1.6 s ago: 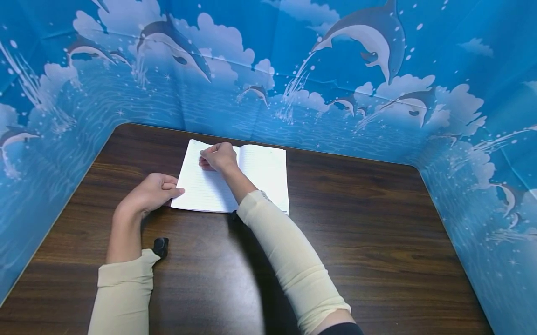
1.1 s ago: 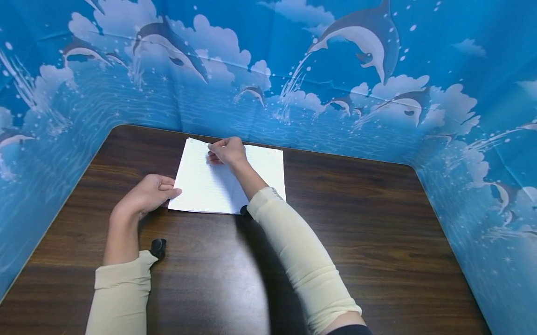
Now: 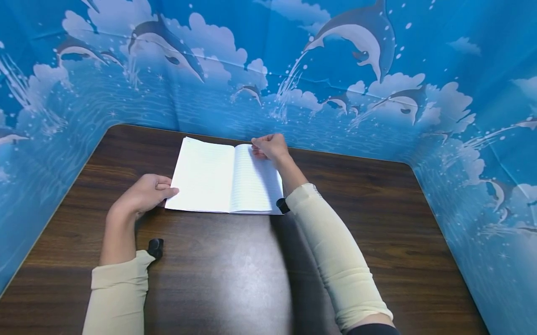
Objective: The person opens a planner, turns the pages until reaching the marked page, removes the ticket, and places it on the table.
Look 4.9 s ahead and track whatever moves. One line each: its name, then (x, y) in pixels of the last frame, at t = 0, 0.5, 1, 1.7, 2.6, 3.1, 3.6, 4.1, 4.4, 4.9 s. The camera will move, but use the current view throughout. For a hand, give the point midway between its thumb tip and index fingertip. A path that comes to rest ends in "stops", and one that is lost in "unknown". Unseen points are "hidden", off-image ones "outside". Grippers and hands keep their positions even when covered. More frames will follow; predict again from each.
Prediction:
right hand: (246, 141) (263, 144) (271, 152) (270, 158) (269, 160) (272, 158) (271, 151) (265, 145) (260, 143) (249, 140)

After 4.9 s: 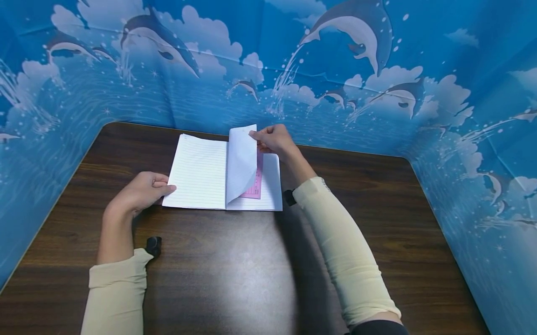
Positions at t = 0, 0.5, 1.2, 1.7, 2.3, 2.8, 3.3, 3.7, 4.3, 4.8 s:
right hand: (246, 136) (238, 136) (222, 138) (211, 139) (203, 144) (198, 148) (192, 154) (192, 154) (210, 149) (229, 146)

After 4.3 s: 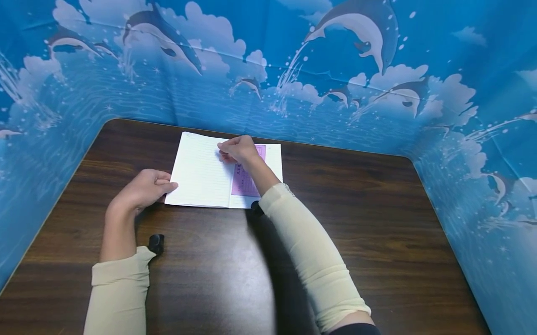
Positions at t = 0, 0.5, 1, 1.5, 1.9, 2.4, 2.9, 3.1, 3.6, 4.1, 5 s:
pink paper ticket: (246, 173) (246, 173) (246, 173) (246, 173) (246, 173) (246, 173) (253, 170) (254, 171) (255, 172) (255, 170) (272, 165)
right hand: (212, 147) (232, 144) (245, 144) (256, 145) (260, 150) (257, 153) (257, 153) (256, 154) (254, 155) (258, 153) (278, 148)

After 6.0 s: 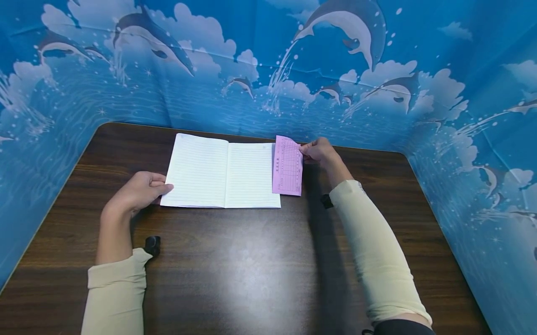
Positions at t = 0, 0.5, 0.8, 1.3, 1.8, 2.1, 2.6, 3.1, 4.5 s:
green-covered lined planner notebook: (226, 174) (226, 173) (226, 174) (226, 174) (226, 173) (227, 173) (230, 172) (234, 172) (253, 173)
pink paper ticket: (287, 167) (300, 172) (302, 176) stops
left hand: (164, 185) (164, 186) (165, 187) (165, 186) (164, 181) (166, 174) (180, 164) (199, 159) (268, 185)
right hand: (293, 151) (305, 157) (306, 161) stops

